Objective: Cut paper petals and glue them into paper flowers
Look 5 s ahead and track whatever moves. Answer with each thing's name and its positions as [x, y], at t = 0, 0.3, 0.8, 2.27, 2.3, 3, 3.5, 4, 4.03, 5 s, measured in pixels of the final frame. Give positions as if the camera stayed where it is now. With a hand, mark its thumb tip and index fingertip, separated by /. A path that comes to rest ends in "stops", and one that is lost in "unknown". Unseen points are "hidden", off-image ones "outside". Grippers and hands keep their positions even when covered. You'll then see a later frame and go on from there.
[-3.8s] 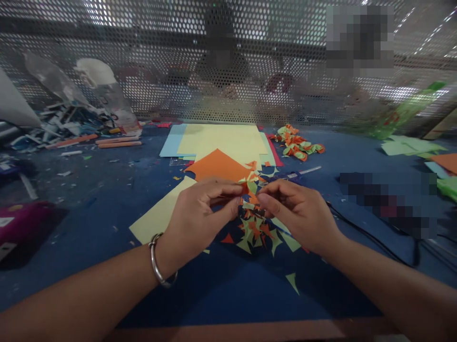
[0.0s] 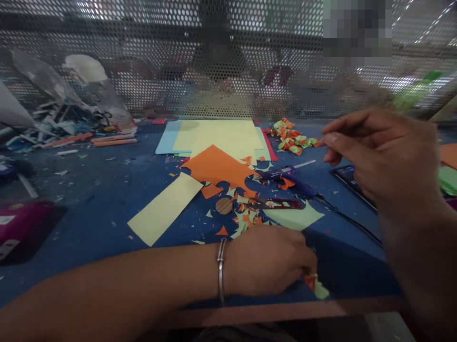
orange and green paper flower: [315, 284] [284, 179] [266, 153] [273, 176] [273, 176] [313, 133] [313, 134] [313, 134] [313, 134] [272, 174]
left hand: [304, 271]/[312, 281] [277, 184]/[276, 185] [262, 156]/[259, 158] [269, 173]/[264, 181] [269, 173]/[264, 182] [235, 145]/[236, 162] [234, 144]/[229, 163] [233, 144]/[234, 160] [234, 145]/[234, 161] [264, 166]/[264, 162]
right hand: [325, 136]/[324, 132] [309, 156]/[308, 156] [269, 191]/[276, 195] [279, 174]/[279, 179] [279, 175]/[279, 180] [312, 123]/[314, 121] unknown

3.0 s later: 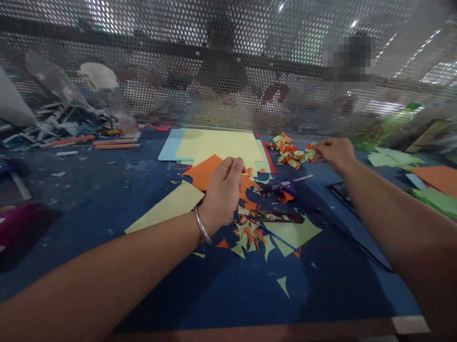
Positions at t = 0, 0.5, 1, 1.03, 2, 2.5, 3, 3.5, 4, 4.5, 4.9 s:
orange and green paper flower: [311, 150] [311, 150] [311, 150] [311, 150] [276, 188] [272, 195] [267, 194] [273, 192] [286, 205] [278, 196] [304, 154]
left hand: [241, 158]/[241, 175] [240, 157]/[235, 175] [239, 157]/[239, 172] [240, 158]/[240, 173] [268, 180]/[268, 176] [265, 196]/[269, 196] [258, 192]/[262, 192] [268, 191]/[263, 191] [280, 205]/[278, 204] [272, 197]/[269, 196] [253, 183]/[257, 176]

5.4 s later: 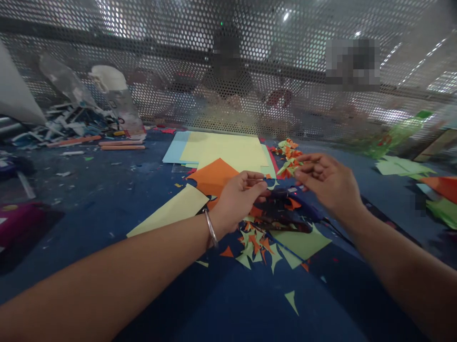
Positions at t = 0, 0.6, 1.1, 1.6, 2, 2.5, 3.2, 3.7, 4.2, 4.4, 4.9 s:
orange and green paper flower: [290, 168] [278, 193] [281, 202] [283, 202] [283, 205] [283, 207] [281, 208] [279, 199] [279, 196] [279, 196] [295, 166]
left hand: [267, 183]/[265, 180] [270, 193]/[268, 191] [272, 200]/[274, 200] [275, 205]/[274, 203] [275, 210]/[274, 207] [277, 213]/[275, 209] [275, 212]/[274, 210] [274, 205]/[271, 201] [275, 202]/[270, 197] [276, 202]/[271, 196] [267, 189]/[263, 185]
right hand: [293, 172]/[298, 163] [287, 195]/[287, 179] [288, 199]/[287, 180] [289, 202]/[285, 187] [288, 204]/[283, 190] [287, 206]/[281, 192] [285, 207]/[280, 196] [288, 203]/[283, 191] [285, 202]/[281, 192] [285, 201]/[280, 193] [298, 174]/[297, 164]

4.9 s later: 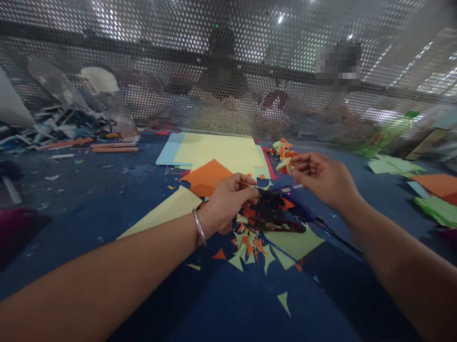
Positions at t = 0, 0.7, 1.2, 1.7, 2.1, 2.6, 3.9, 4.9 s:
orange and green paper flower: [286, 165] [299, 172] hidden hidden hidden hidden hidden hidden
left hand: [259, 189]/[255, 185] [264, 197]/[266, 184] [275, 202]/[267, 207] [252, 200]/[252, 205] [239, 187]/[241, 197] [245, 200]/[235, 213] [259, 213]/[243, 210] [263, 236]/[249, 237]
right hand: [290, 174]/[289, 164] [286, 191]/[283, 188] [274, 213]/[267, 207] [273, 227]/[255, 205] [279, 221]/[261, 204] [302, 191]/[306, 191] [291, 213]/[300, 210] [298, 208]/[307, 208]

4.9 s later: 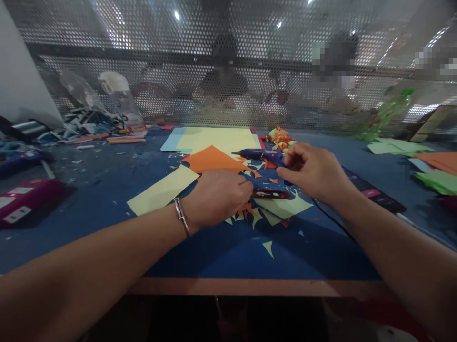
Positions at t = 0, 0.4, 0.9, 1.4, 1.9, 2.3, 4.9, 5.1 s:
blue glue gun: [268, 157] [280, 159] [280, 166] [264, 164] stops
dark patterned scissors: [271, 193] [271, 193] [271, 193] [261, 193] [263, 184] [264, 185] stops
brown cardboard disc: hidden hidden hidden hidden hidden hidden [191, 178] [210, 164]
pale yellow paper strip: [162, 192] [162, 192] [162, 192] [162, 192] [162, 192] [162, 192] [156, 192] [156, 184]
left hand: [249, 193]/[239, 197] [219, 182]/[206, 192] [214, 168]/[213, 169] [192, 159]/[196, 159] [222, 164]/[222, 159] unknown
right hand: [281, 170]/[288, 168] [293, 168]/[298, 166] [296, 171]/[299, 170] [267, 197]/[268, 199] [274, 185]/[277, 187] [271, 180]/[275, 183] [273, 193]/[276, 193] [277, 201]/[276, 195]

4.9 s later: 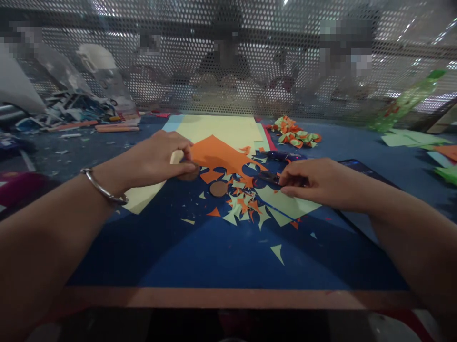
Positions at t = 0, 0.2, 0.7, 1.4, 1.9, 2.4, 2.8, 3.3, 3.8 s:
dark patterned scissors: [271, 180] [273, 180] [277, 182] [275, 178] [290, 182] hidden hidden hidden hidden
brown cardboard disc: [189, 172] [209, 157] [262, 190] [267, 198] [258, 175] [253, 182] [249, 180] [252, 181] [257, 180]
light green cut paper sheet: [291, 204] [291, 204] [291, 204] [293, 209] [282, 190] [275, 189] [272, 189] [273, 190] [276, 190]
left hand: [195, 168]/[188, 164] [214, 152]/[205, 150] [262, 190]/[251, 187] [259, 205]/[259, 202] [258, 183]/[253, 184] [254, 186]/[244, 190] [252, 186]/[242, 186] [253, 189]/[245, 192] [258, 189]/[255, 191]
right hand: [282, 190]/[284, 189] [285, 199]/[284, 192] [292, 198]/[293, 202] [288, 196]/[288, 199] [291, 172]/[293, 173] [276, 188]/[275, 183] [274, 183]/[269, 176] [270, 182]/[270, 178] [273, 179]/[267, 171]

